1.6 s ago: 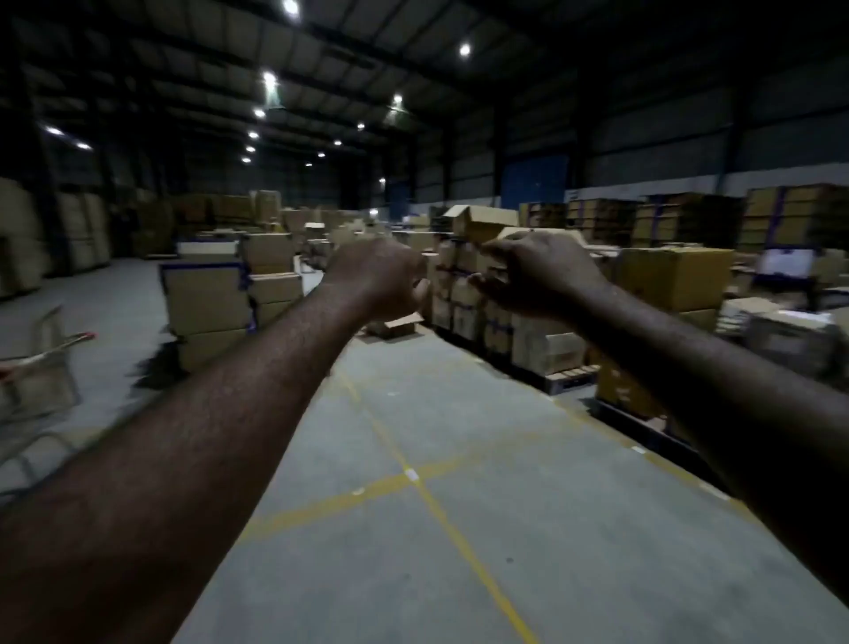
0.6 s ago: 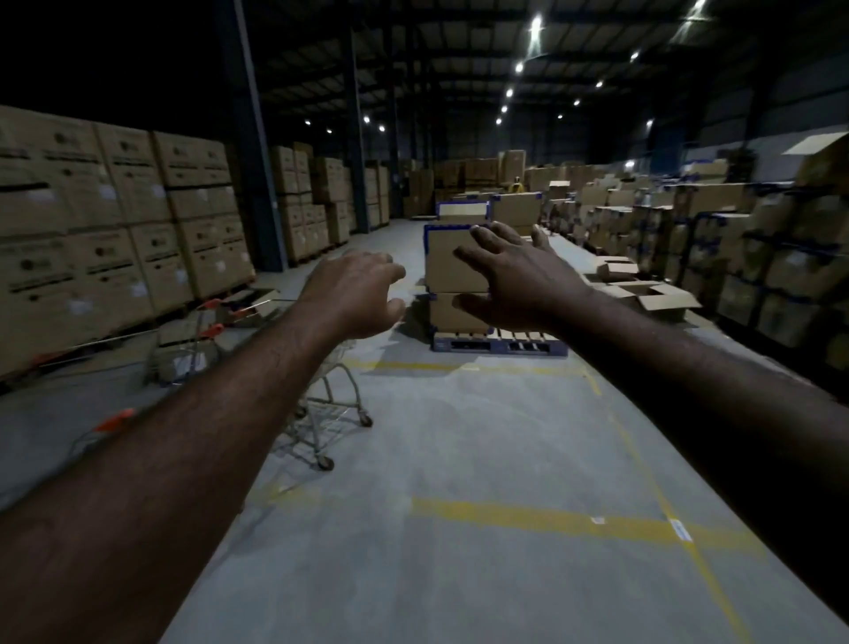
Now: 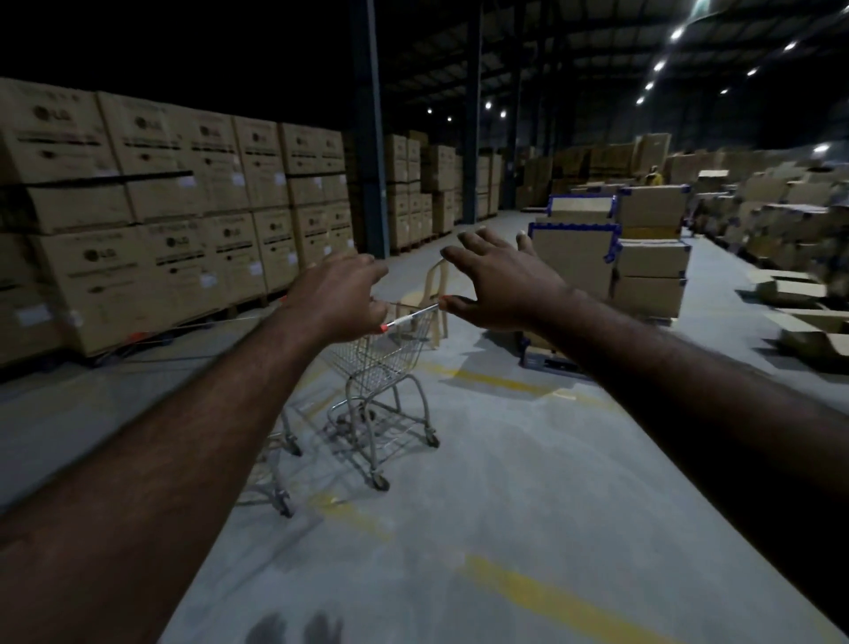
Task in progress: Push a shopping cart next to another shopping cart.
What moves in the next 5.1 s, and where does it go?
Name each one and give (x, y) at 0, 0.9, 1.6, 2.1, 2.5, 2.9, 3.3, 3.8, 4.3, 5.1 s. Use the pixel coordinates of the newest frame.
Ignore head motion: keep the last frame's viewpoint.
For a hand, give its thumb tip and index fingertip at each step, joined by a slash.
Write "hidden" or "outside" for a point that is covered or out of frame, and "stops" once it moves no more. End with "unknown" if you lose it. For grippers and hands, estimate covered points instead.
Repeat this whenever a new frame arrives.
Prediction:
wire shopping cart with one red front corner: (373, 361) (373, 361) (373, 361) (375, 352) (375, 351) (388, 346) (412, 341) (453, 339) (496, 345) (564, 369)
left hand: (388, 302)/(385, 261) (389, 272)/(386, 259) (412, 292)/(403, 287) (404, 324)/(392, 316) (399, 326)/(392, 320) (390, 326)/(384, 319) (393, 320)/(393, 310) (418, 311)/(416, 306) (441, 303)/(443, 312) (484, 320)/(489, 325)
right hand: (440, 300)/(441, 244) (405, 270)/(405, 249) (418, 279)/(417, 267) (404, 313)/(403, 306) (400, 315)/(402, 311) (394, 311)/(401, 313) (404, 311)/(413, 311) (422, 306)/(437, 311) (447, 313)/(469, 317) (486, 324)/(516, 333)

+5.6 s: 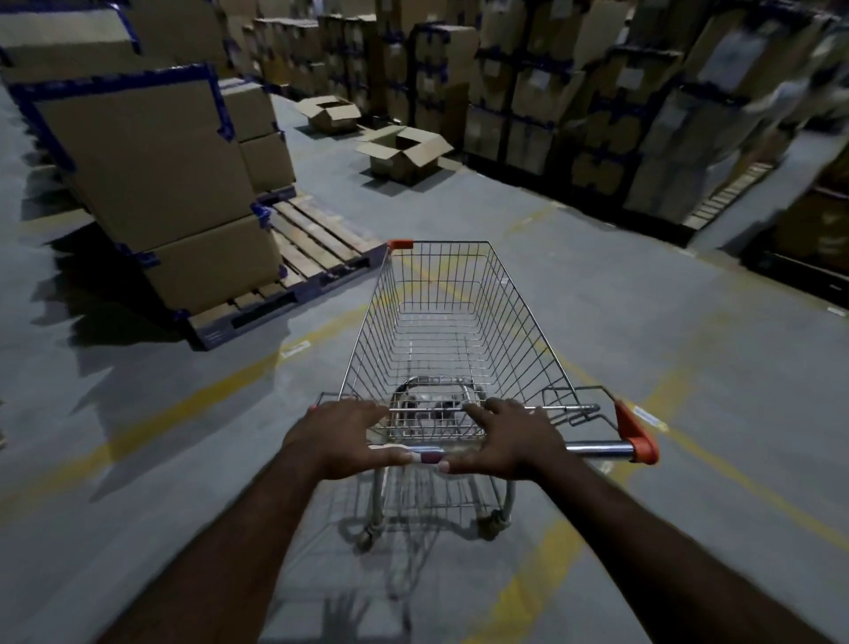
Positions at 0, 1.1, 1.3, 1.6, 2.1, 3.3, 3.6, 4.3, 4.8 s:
wire shopping cart with one red front corner: (448, 348) (587, 366) (636, 397) (738, 457) outside outside hidden hidden hidden
left hand: (414, 455)/(390, 403) (490, 425)/(505, 383) (525, 447)/(544, 405) (601, 502)/(619, 452) (838, 625)/(824, 550) outside outside unknown
right hand: (441, 463)/(465, 400) (506, 455)/(574, 433) (540, 480)/(616, 466) (619, 543)/(706, 539) outside outside outside unknown

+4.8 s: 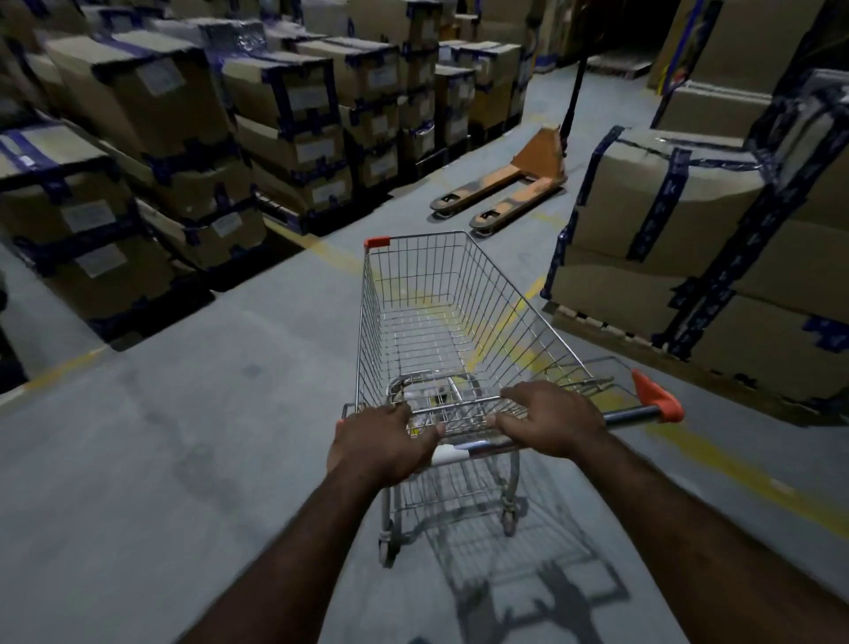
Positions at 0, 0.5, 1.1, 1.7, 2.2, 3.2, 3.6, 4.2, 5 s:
wire shopping cart with one red front corner: (444, 332) (442, 241) (434, 184) (416, 152) (408, 132) (428, 131) (428, 131) hidden hidden
left hand: (441, 424)/(408, 407) (449, 297)/(420, 308) (451, 227)/(425, 245) (432, 185)/(413, 206) (426, 164)/(410, 188) (402, 158)/(377, 139) (393, 213)/(348, 173) outside unknown
right hand: (489, 414)/(502, 388) (481, 291)/(486, 284) (473, 218)/(469, 219) (450, 181)/(447, 185) (435, 159)/(430, 160) (395, 151)/(375, 129) (381, 188)/(336, 158) (801, 578)/outside unknown

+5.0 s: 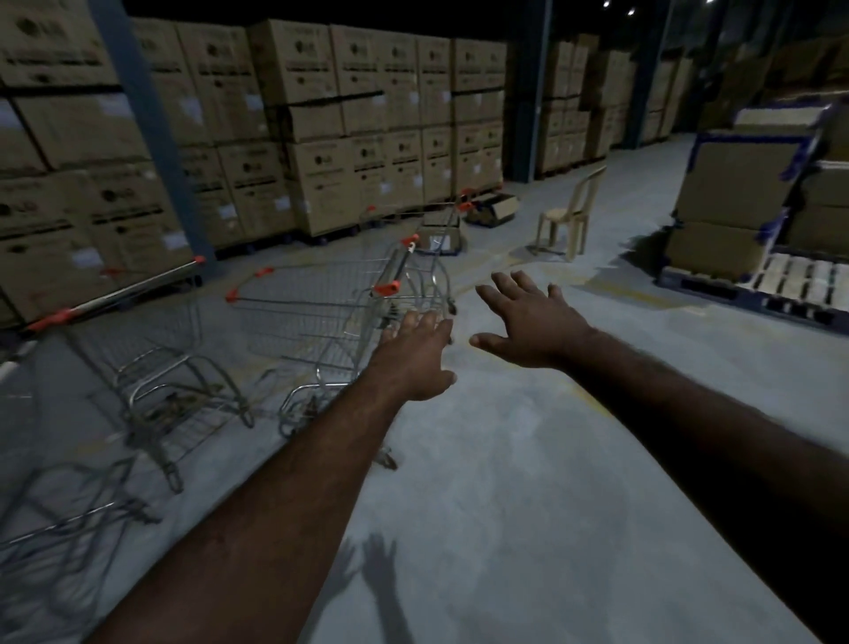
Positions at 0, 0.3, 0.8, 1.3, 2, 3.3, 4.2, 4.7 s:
wire shopping cart with two red front corners: (325, 332) (325, 332) (325, 332) (325, 332) (328, 320) (450, 291) (574, 302) (643, 315)
left hand: (455, 372)/(446, 314) (436, 327)/(425, 286) (425, 275)/(414, 253) (421, 271)/(402, 263) (398, 285)/(393, 283) (416, 274)/(413, 281) (510, 280)/(510, 283) (568, 286)/(573, 287)
right hand: (471, 334)/(481, 278) (446, 301)/(452, 260) (428, 260)/(430, 234) (424, 251)/(415, 232) (398, 261)/(404, 268) (438, 287)/(454, 281) (530, 275)/(556, 295) (595, 292)/(620, 308)

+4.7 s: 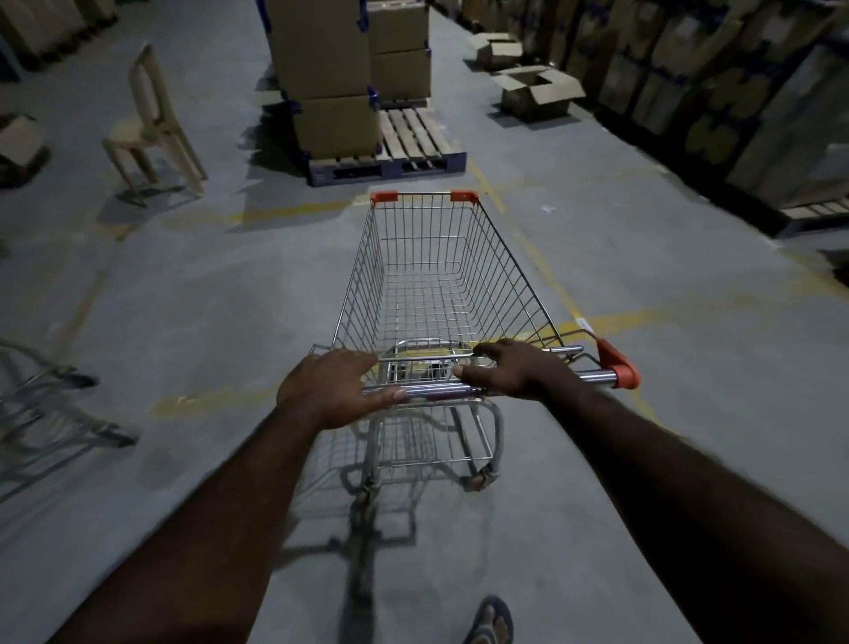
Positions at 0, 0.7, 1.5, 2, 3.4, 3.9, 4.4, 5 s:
wire shopping cart with two red front corners: (432, 292) (541, 251) (628, 243) (712, 290) outside outside outside outside
left hand: (406, 390)/(381, 354) (511, 312)/(480, 294) (560, 269)/(551, 259) (611, 295)/(615, 283) outside outside outside outside
right hand: (454, 368)/(476, 349) (552, 304)/(568, 301) (604, 273)/(631, 294) (660, 307)/(695, 341) outside outside outside outside

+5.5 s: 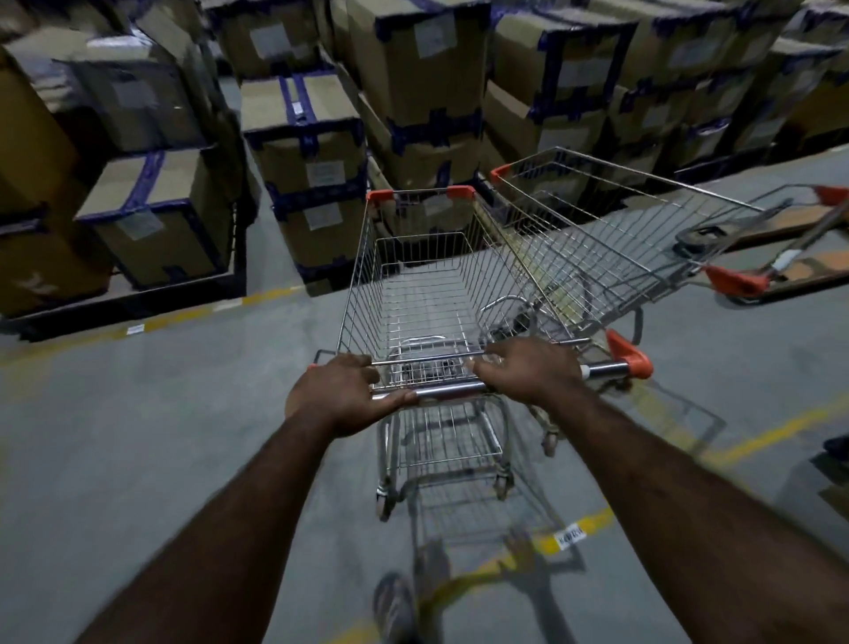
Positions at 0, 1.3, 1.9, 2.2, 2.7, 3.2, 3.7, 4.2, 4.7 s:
wire shopping cart with two red front corners: (435, 292) (418, 196) (433, 191) (435, 202) (435, 202) hidden hidden hidden hidden
left hand: (416, 392)/(379, 380) (464, 219)/(424, 249) (444, 238)/(415, 231) (429, 229)/(389, 212) (314, 278)/(239, 225) unknown
right hand: (467, 360)/(489, 348) (491, 201)/(497, 198) (490, 184)/(494, 199) (441, 202)/(429, 183) (315, 233)/(267, 192) unknown

